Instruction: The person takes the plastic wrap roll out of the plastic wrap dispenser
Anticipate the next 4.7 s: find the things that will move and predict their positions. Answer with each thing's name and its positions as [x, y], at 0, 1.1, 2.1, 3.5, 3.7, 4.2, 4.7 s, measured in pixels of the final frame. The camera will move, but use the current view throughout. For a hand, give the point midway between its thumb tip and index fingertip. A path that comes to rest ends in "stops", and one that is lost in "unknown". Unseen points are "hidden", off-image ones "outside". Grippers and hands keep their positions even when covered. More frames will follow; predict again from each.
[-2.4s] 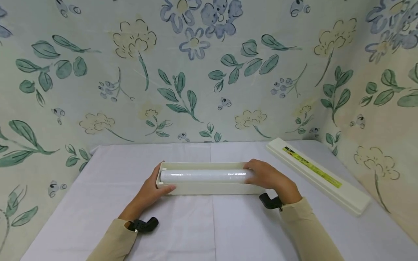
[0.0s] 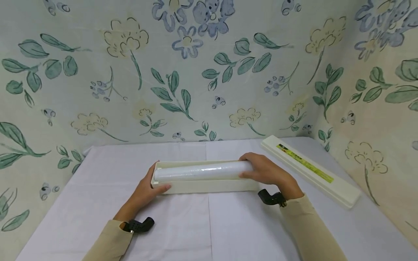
white plastic wrap roll: [204, 172] [207, 169] [207, 169] [207, 169] [208, 169] [210, 168] [214, 167]

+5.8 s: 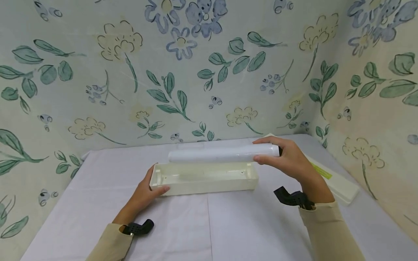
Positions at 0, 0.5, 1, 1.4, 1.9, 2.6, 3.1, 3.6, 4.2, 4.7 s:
white plastic wrap roll: [225, 154] [230, 149] [238, 145] [242, 143] [248, 141] [255, 140] [261, 140] [265, 140] [270, 140] [273, 141]
right hand: [258, 151] [263, 148] [269, 143] [271, 142] [275, 140] [281, 139] [286, 138] [290, 137] [294, 137] [297, 138]

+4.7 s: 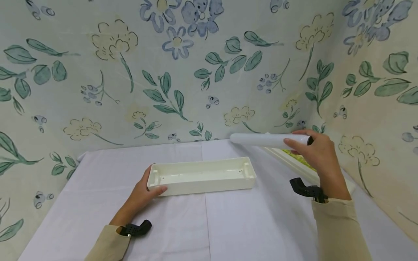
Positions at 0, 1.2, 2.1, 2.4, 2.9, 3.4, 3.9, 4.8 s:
white plastic wrap roll: [270, 141] [273, 142] [273, 145] [274, 147] [276, 153] [275, 157] [275, 160] [275, 163]
right hand: [294, 138] [296, 140] [299, 146] [301, 150] [303, 159] [305, 167] [304, 174] [305, 177]

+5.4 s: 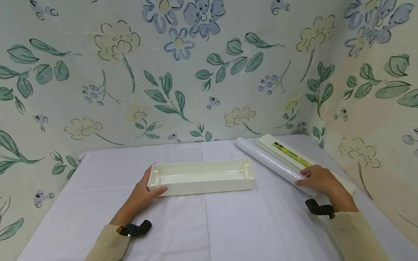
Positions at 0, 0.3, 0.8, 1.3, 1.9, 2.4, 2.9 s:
left hand: [163, 176] [163, 176] [163, 176] [163, 176] [162, 174] [160, 168] [158, 165]
right hand: [305, 180] [305, 180] [304, 180] [304, 177] [301, 174] [295, 165] [282, 158]

